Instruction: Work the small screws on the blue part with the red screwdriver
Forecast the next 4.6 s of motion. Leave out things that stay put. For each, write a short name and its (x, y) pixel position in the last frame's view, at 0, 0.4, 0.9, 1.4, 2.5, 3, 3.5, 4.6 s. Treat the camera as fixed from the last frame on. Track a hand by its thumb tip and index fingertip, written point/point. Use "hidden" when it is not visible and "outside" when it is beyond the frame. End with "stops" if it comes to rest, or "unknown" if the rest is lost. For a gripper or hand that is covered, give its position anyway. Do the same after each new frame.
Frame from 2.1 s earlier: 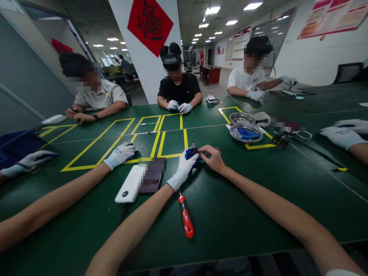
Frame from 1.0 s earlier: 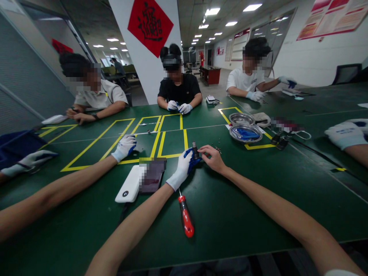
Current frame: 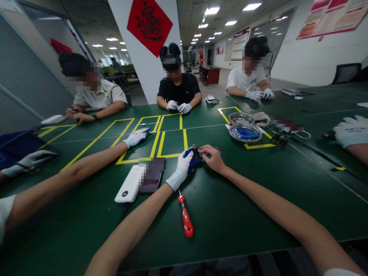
red-handled screwdriver: (186, 216) (186, 216) (186, 216) (219, 156) (233, 145) stops
left hand: (194, 152)/(195, 148) (195, 152)/(195, 148) (196, 153)/(194, 147) (196, 155)/(192, 147) (199, 156)/(195, 149) stops
right hand: (204, 154)/(198, 153) (203, 154)/(198, 152) (190, 208)/(181, 211) (211, 165)/(216, 149) (231, 146)/(239, 141) (232, 146)/(240, 137) (232, 144)/(237, 137) (232, 148)/(239, 136)

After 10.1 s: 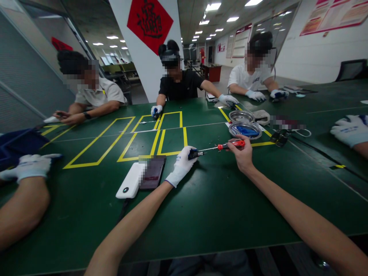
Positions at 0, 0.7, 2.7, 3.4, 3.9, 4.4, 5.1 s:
red-handled screwdriver: (232, 145) (232, 145) (227, 147) (230, 146) (232, 146) (212, 164) (207, 176)
small dark part with metal tip: (195, 154) (193, 152) (96, 157) stops
left hand: (196, 157)/(196, 151) (197, 155)/(194, 151) (150, 143)/(147, 138) (208, 135)/(209, 132) (201, 125)/(210, 126) (181, 140)/(186, 147) (181, 139)/(190, 135)
right hand: (229, 144)/(237, 134) (231, 143)/(237, 137) (226, 146)/(233, 141) (230, 144)/(236, 140) (232, 143)/(235, 141) (211, 163)/(214, 159) (179, 181)/(186, 179)

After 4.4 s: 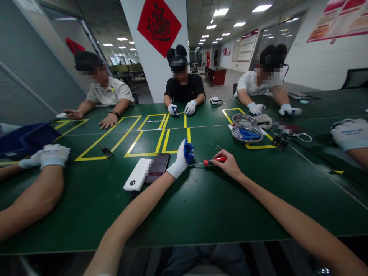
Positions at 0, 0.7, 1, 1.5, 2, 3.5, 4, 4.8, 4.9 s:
red-handled screwdriver: (215, 161) (210, 169) (207, 174) (207, 174) (211, 178) (196, 191) stops
small dark part with metal tip: (277, 141) (277, 141) (277, 141) (277, 141) (285, 145) (198, 154) (197, 150) stops
left hand: (186, 139)/(190, 146) (186, 138)/(194, 135) (187, 137)/(193, 134) (217, 151)/(211, 155) (218, 174)/(214, 176) (203, 158)/(202, 151) (202, 155)/(200, 149) stops
right hand: (213, 161)/(216, 158) (183, 176)/(189, 175) (183, 181)/(186, 183) (231, 149)/(230, 152) (278, 149)/(292, 144) (207, 143)/(207, 144) (203, 146)/(203, 147) (204, 152)/(203, 153) (204, 152)/(202, 153)

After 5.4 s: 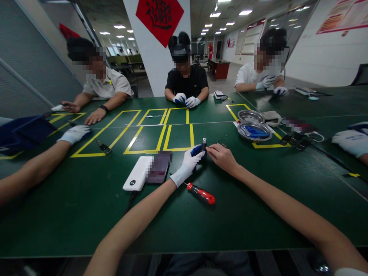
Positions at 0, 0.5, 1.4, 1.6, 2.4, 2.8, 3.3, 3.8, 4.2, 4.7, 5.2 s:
right hand: (210, 153)/(205, 151) (220, 140)/(218, 136) (216, 141)/(217, 142) (211, 143)/(210, 144) (207, 149)/(205, 150) (207, 150)/(203, 148) (218, 140)/(218, 140) (215, 141)/(215, 141) (213, 142)/(212, 142) (208, 143)/(208, 143) (205, 146)/(204, 146)

